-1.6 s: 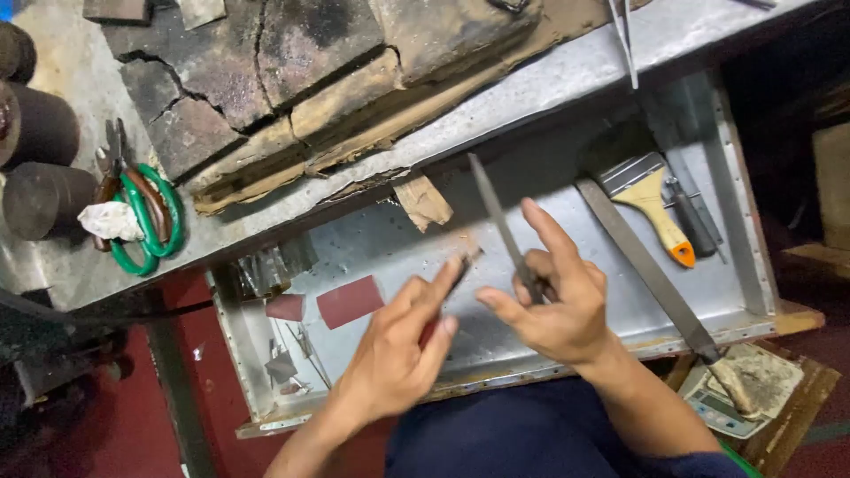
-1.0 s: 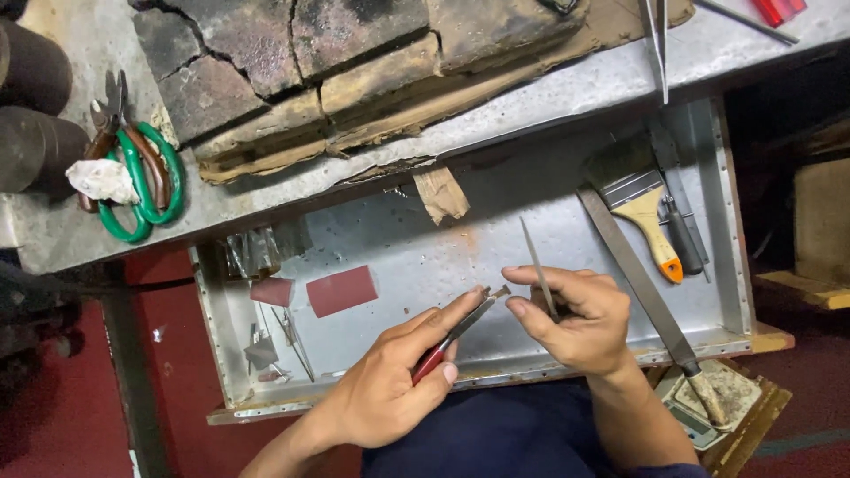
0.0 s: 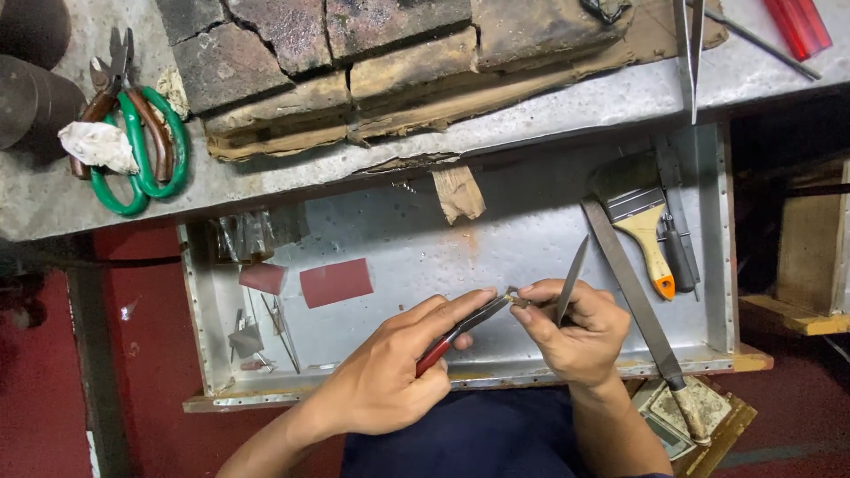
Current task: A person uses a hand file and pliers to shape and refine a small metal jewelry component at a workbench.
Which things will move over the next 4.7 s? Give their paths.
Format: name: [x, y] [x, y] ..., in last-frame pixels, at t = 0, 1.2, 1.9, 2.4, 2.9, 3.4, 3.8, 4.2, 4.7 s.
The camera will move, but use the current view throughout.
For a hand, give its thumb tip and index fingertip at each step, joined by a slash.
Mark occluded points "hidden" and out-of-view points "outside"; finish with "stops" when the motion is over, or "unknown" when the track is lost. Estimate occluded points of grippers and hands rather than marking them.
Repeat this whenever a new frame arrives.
small pointed metal hand file: [568, 285] [512, 258] [481, 227] [501, 247] [522, 262] [507, 250] [510, 250] [543, 266] [499, 258]
red-handled pliers: [445, 343] [408, 244] [408, 241] [410, 240] [408, 242] [410, 241] [409, 240] [421, 274] [409, 264]
small metal jewelry piece: [515, 297] [464, 215] [457, 216] stops
left hand: [433, 369]/[490, 289] [405, 256]/[451, 224] [395, 240]/[453, 222] [393, 241]/[453, 224] [391, 242]/[452, 224] [394, 238]/[455, 224] [389, 239]/[455, 224] [439, 279]/[442, 219] [429, 274]/[442, 216]
right hand: [514, 305]/[527, 291] [523, 300]/[524, 271] [497, 259]/[489, 232] [520, 276]/[512, 252] [530, 287]/[535, 261] [527, 276]/[521, 254] [529, 271]/[523, 251] [533, 298]/[558, 257] [511, 296]/[512, 255]

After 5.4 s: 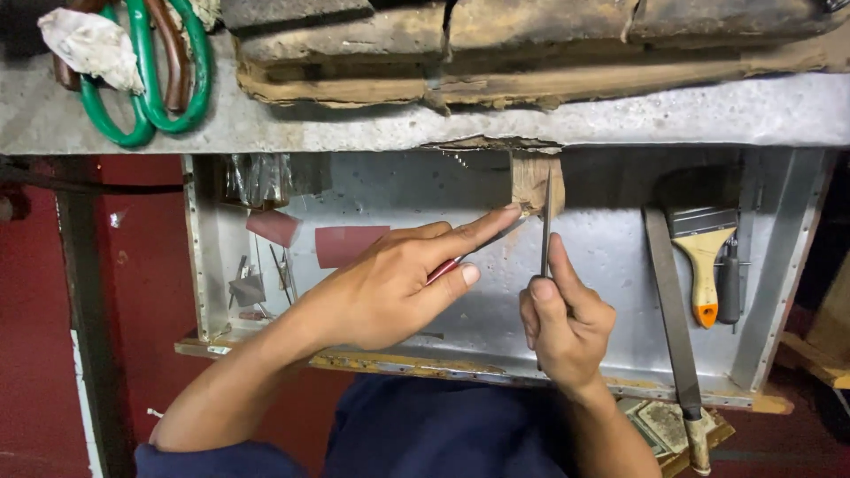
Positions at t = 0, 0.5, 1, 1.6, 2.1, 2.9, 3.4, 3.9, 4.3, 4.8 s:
small pointed metal hand file: [546, 242] [544, 258] [557, 236] [543, 249] [578, 278] [604, 255] [558, 265] [551, 257] [538, 246] [545, 246]
red-handled pliers: [456, 260] [456, 260] [461, 258] [459, 261] [470, 350] [483, 291] [461, 222] stops
small metal jewelry piece: [529, 211] [529, 210] [534, 208] [532, 207] [542, 306] [528, 235] [501, 204] stops
left hand: [471, 273]/[514, 206] [471, 271]/[513, 207] [476, 272]/[516, 206] [478, 271]/[514, 207] [492, 377]/[518, 298] [484, 296]/[510, 244] [459, 222]/[503, 220] stops
right hand: [540, 286]/[558, 242] [538, 301]/[555, 262] [549, 281]/[569, 240] [537, 296]/[553, 252] [537, 308]/[551, 273] [610, 308]/[607, 274] [571, 307]/[584, 282] [577, 299]/[571, 271] [578, 292]/[561, 263] [584, 290]/[569, 263]

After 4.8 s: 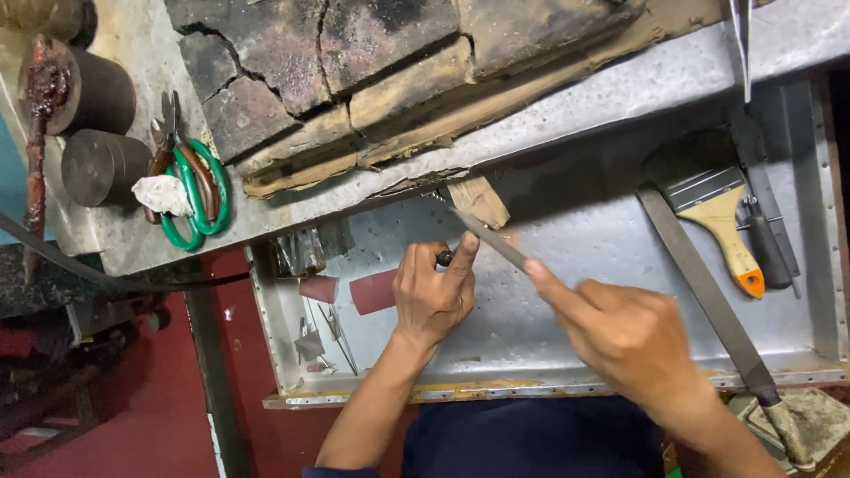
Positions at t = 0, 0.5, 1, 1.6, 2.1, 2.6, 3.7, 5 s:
small pointed metal hand file: [514, 256] [540, 275] [492, 251] [587, 270] [591, 249] [630, 258] [541, 262] [517, 274]
red-handled pliers: [445, 256] [448, 254] [444, 259] [482, 384] [474, 366] [483, 368] [419, 261] [417, 248]
small metal jewelry piece: [477, 232] [480, 233] [478, 229] [541, 335] [551, 305] [545, 313] [470, 222] [466, 226]
left hand: [453, 258]/[470, 244] [456, 253]/[472, 246] [456, 260]/[468, 244] [500, 404]/[528, 338] [473, 373]/[509, 317] [484, 386]/[521, 320] [428, 266]/[449, 238] [414, 266]/[452, 233]
right hand: [568, 288]/[531, 267] [571, 307]/[556, 282] [550, 286]/[510, 263] [573, 338]/[552, 296] [559, 306]/[543, 302] [584, 306]/[563, 297] [560, 306]/[556, 265] [555, 314]/[535, 284]

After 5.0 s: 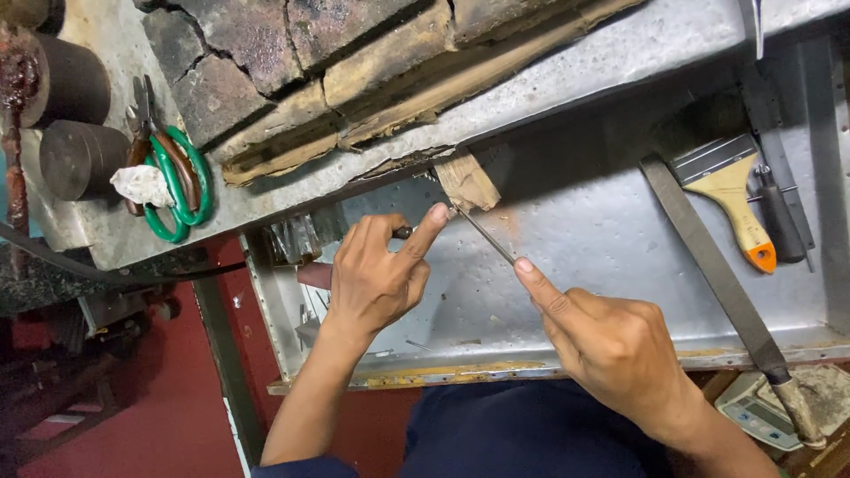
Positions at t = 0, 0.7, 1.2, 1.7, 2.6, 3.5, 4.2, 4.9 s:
small pointed metal hand file: [507, 256] [498, 248] [501, 255] [508, 260] [503, 252] [504, 252] [495, 227] [495, 242]
small metal jewelry piece: [454, 207] [454, 208] [456, 211] [459, 211] [459, 207] [461, 205] [469, 197] [462, 208]
left hand: [403, 250]/[438, 216] [411, 234]/[444, 218] [417, 234]/[443, 218] [415, 234]/[444, 220] [412, 236]/[444, 216] [409, 239]/[445, 218] [418, 236]/[448, 210] [406, 238]/[441, 221]
right hand: [548, 297]/[525, 267] [546, 285]/[512, 257] [542, 292]/[515, 263] [560, 293]/[521, 271] [549, 293]/[516, 266] [552, 289]/[515, 264] [537, 276]/[509, 242] [533, 276]/[502, 254]

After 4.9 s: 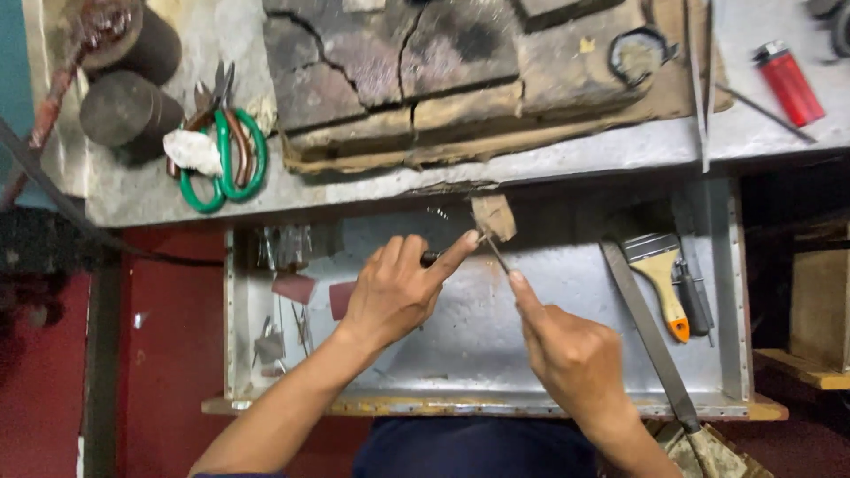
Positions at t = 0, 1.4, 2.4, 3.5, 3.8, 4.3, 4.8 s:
small pointed metal hand file: [506, 270] [499, 258] [516, 282] [511, 279] [541, 283] [576, 277] [566, 300]
red-handled pliers: [430, 258] [429, 260] [429, 261] [428, 260] [428, 264] [466, 367] [463, 376]
small metal jewelry piece: [482, 236] [482, 237] [482, 235] [479, 233] [479, 232] [526, 333] [534, 342]
left hand: [419, 257]/[469, 241] [426, 257]/[470, 242] [421, 269]/[470, 242] [423, 270]/[467, 239] [429, 279]/[464, 238] [478, 385]/[515, 332] [443, 399]/[517, 339]
right hand: [530, 305]/[515, 277] [524, 299]/[512, 272] [544, 325]/[528, 295] [545, 319]/[522, 289] [553, 328]/[557, 288] [552, 326]/[557, 280] [525, 361]/[536, 322]

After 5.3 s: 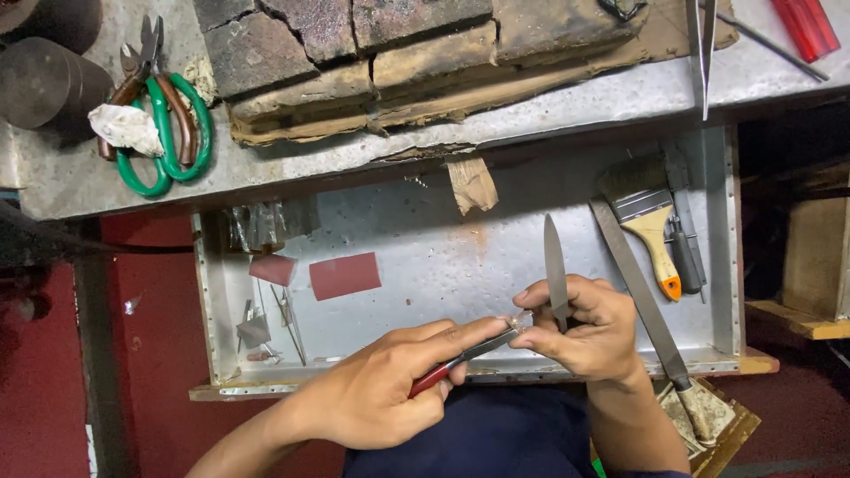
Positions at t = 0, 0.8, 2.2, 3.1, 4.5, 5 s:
small pointed metal hand file: [556, 276] [556, 270] [503, 256] [501, 250] [492, 245] [501, 257]
red-handled pliers: [448, 365] [451, 360] [402, 224] stops
small metal jewelry piece: [521, 321] [519, 314] [457, 202] stops
left hand: [432, 390]/[504, 321] [432, 392]/[505, 314] [402, 236]/[445, 204] [401, 232]/[444, 207] [398, 231]/[445, 206] [405, 238]/[446, 206]
right hand: [511, 343]/[522, 300] [512, 337]/[521, 292] [516, 300]/[516, 259] [520, 293]/[516, 258] [509, 285]/[506, 251] [517, 300]/[516, 263]

